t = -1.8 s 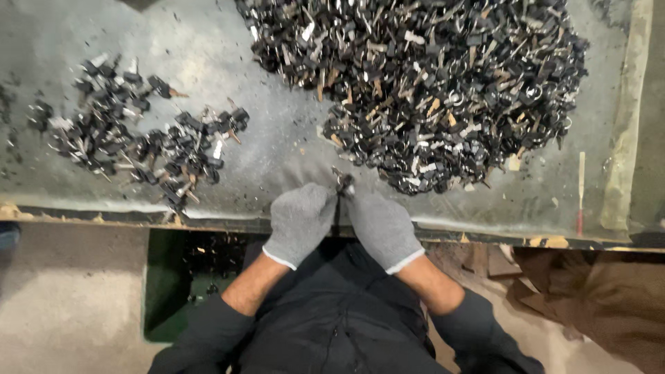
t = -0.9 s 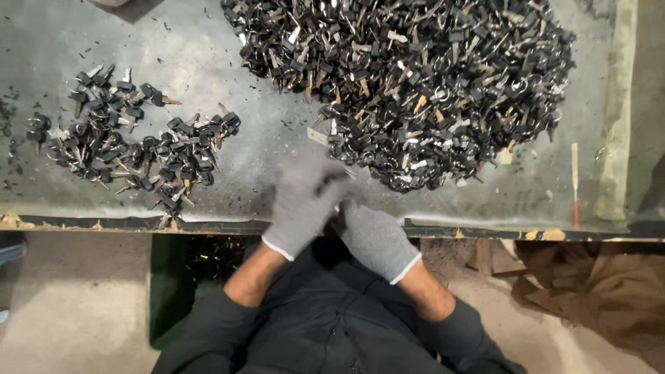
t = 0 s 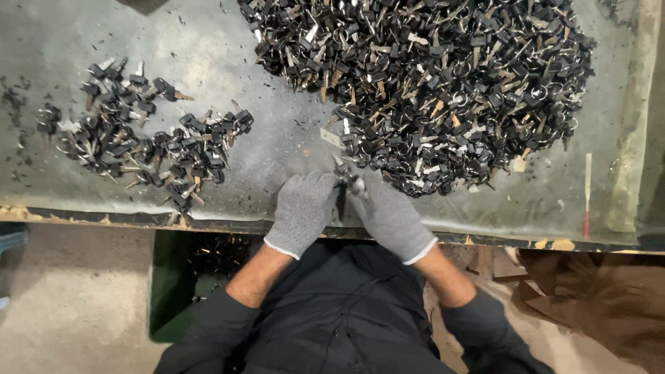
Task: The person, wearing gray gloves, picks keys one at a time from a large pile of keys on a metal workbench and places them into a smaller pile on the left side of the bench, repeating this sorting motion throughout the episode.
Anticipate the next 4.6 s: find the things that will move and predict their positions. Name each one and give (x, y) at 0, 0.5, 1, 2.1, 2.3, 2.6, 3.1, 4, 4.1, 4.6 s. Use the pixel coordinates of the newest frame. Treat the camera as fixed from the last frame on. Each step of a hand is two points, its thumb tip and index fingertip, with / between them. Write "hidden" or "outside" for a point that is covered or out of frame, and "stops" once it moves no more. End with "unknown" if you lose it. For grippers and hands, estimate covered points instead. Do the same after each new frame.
small metal trimming blade: (357, 185) (348, 180) (343, 194) (347, 190) (356, 191) (332, 217) (347, 193) (356, 180) (344, 184) (345, 183)
left hand: (330, 194)/(335, 178) (332, 189)/(337, 175) (327, 191)/(335, 166) (332, 199)/(329, 198) (340, 208)/(329, 205) (343, 181)/(346, 163) (331, 194)/(329, 181) (332, 189)/(330, 175) stops
right hand: (348, 199)/(358, 179) (355, 191)/(362, 174) (356, 196)/(356, 160) (355, 198)/(361, 173) (348, 201)/(357, 185) (333, 232)/(344, 219) (345, 204)/(353, 191) (351, 194)/(362, 184) (351, 191)/(359, 186) (350, 187)/(353, 165)

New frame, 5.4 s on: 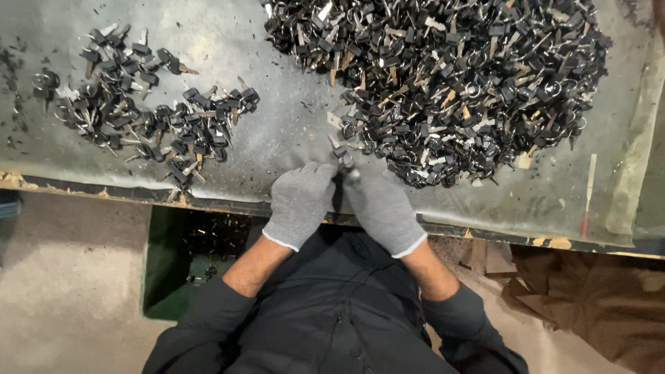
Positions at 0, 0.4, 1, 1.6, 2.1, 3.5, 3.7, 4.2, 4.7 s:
small metal trimming blade: (353, 175) (347, 188) (353, 178) (352, 171) (351, 178) (346, 172) (347, 173) (352, 178) (353, 175)
black-headed keys on a ring: (342, 159) (343, 169) (350, 168) (241, 132) stops
black-headed keys on a ring: hidden hidden hidden hidden (336, 149) (347, 160) (344, 155) (341, 150) (344, 154)
left hand: (332, 181)/(332, 171) (329, 178)/(331, 166) (330, 185)/(337, 171) (349, 130)/(358, 112) (341, 166)/(338, 160) (333, 176)/(335, 164) (328, 175)/(332, 163) (335, 166)/(336, 156) (329, 173)/(335, 162)
right hand: (349, 183)/(359, 163) (357, 191)/(361, 185) (349, 186)/(364, 165) (352, 184)/(363, 172) (350, 192)/(363, 177) (353, 185)/(364, 165) (356, 184)/(359, 174) (352, 181)/(358, 129) (356, 186)/(359, 174)

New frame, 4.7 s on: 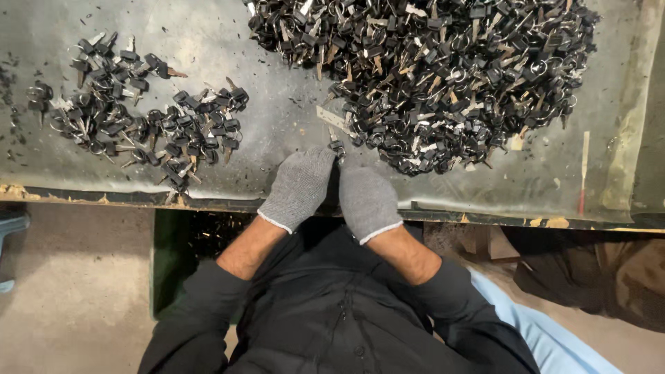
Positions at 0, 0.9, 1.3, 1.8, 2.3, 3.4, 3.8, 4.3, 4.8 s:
small metal trimming blade: (346, 170) (347, 166) (340, 173) (346, 162) (336, 175) (341, 169) (345, 183) (348, 177) (339, 169)
left hand: (324, 169)/(329, 158) (326, 174)/(333, 158) (322, 177)/(329, 156) (323, 171)/(325, 158) (320, 181)/(329, 160) (323, 173)/(327, 164) (313, 164)/(328, 141) (327, 170)/(321, 154) (325, 171)/(329, 159)
right hand: (351, 180)/(353, 168) (347, 175)/(356, 166) (355, 183)/(354, 161) (341, 169)/(351, 160) (344, 185)/(347, 181) (347, 174)/(355, 154) (344, 197)/(349, 175) (345, 188)/(360, 175) (345, 179)/(355, 174)

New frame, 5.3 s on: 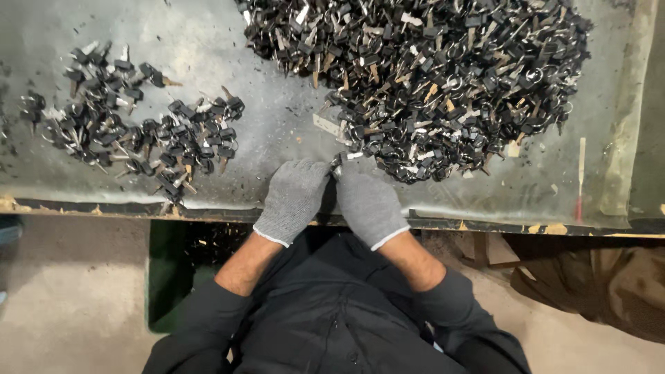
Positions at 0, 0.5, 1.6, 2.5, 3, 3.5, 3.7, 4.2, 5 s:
small metal trimming blade: (338, 171) (334, 170) (342, 173) (340, 178) (344, 180) (334, 171) (339, 166) (337, 170) (337, 206)
black-headed keys on a ring: (337, 163) (335, 158) (338, 165) (235, 145) stops
black-headed keys on a ring: hidden hidden hidden hidden (337, 153) (335, 159) (331, 154) (330, 153) (329, 186)
left hand: (323, 178)/(327, 166) (318, 181)/(323, 153) (322, 181)/(317, 181) (344, 146)/(341, 137) (325, 171)/(325, 147) (321, 176)/(324, 166) (320, 174)/(322, 158) (318, 177)/(315, 160) (331, 182)/(341, 158)
right hand: (342, 178)/(353, 175) (335, 183)/(343, 169) (342, 182)/(347, 173) (343, 193)/(348, 166) (341, 193)/(349, 182) (342, 177)/(350, 164) (341, 176)/(349, 143) (341, 177)/(350, 153) (341, 221)/(347, 206)

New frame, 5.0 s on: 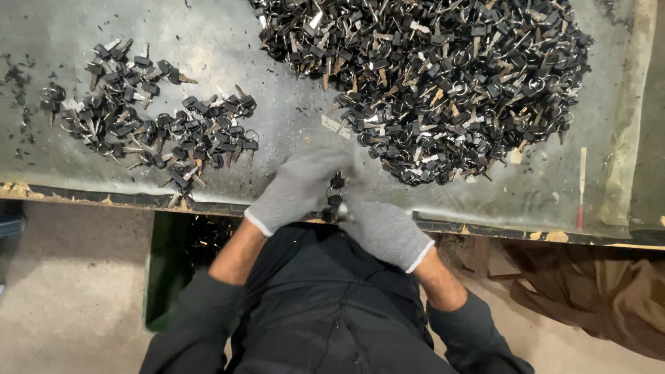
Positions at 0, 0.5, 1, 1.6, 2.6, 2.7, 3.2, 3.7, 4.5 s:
small metal trimming blade: (342, 210) (348, 188) (336, 173) (343, 172) (343, 173) (346, 173) (344, 167) (337, 186) (347, 173)
black-headed keys on a ring: (336, 189) (333, 168) (332, 160) (338, 160) (339, 163) (339, 161) (332, 161) (341, 168) (340, 166)
left hand: (337, 185)/(348, 161) (330, 179)/(326, 165) (323, 179)/(326, 170) (330, 175)/(335, 162) (326, 183)/(332, 168) (324, 184)/(331, 161) (323, 183)/(324, 161) (327, 191)/(322, 189) (335, 190)/(323, 188)
right hand: (345, 225)/(351, 210) (344, 199)/(354, 184) (346, 187)/(349, 181) (353, 176)/(361, 169) (348, 178)/(358, 135) (345, 180)/(353, 137) (332, 181)/(344, 163) (346, 194)/(354, 187) (346, 186)/(355, 169)

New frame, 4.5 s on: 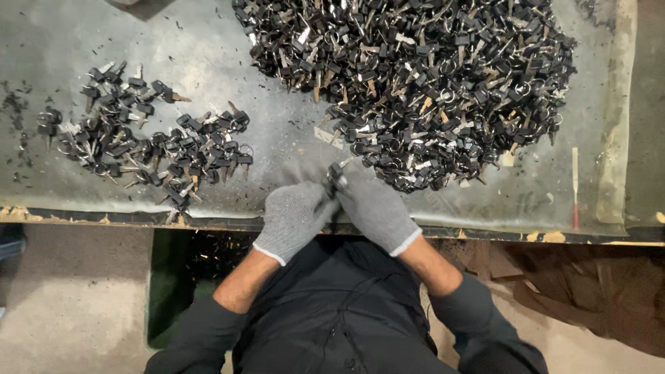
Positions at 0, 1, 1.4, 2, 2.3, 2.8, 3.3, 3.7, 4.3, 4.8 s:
small metal trimming blade: (342, 182) (339, 198) (335, 186) (333, 182) (341, 177) (334, 191) (339, 192) (345, 199) (336, 184) (337, 184)
black-headed keys on a ring: (335, 175) (326, 174) (329, 174) (331, 169) (331, 167) (336, 178) (225, 120) stops
left hand: (331, 198)/(319, 197) (320, 189)/(315, 174) (317, 191)/(319, 183) (317, 197)/(327, 177) (321, 191)/(319, 177) (322, 191)/(320, 195) (338, 141)/(341, 128) (328, 188)/(324, 171) (321, 189)/(320, 181) (323, 190)/(326, 180)
right hand: (342, 195)/(350, 177) (336, 212)/(347, 195) (336, 195)/(346, 168) (338, 190)/(340, 158) (337, 188)/(345, 156) (336, 201)/(346, 192) (338, 202)/(347, 188) (344, 209)/(354, 199) (335, 198)/(346, 170) (345, 191)/(355, 160)

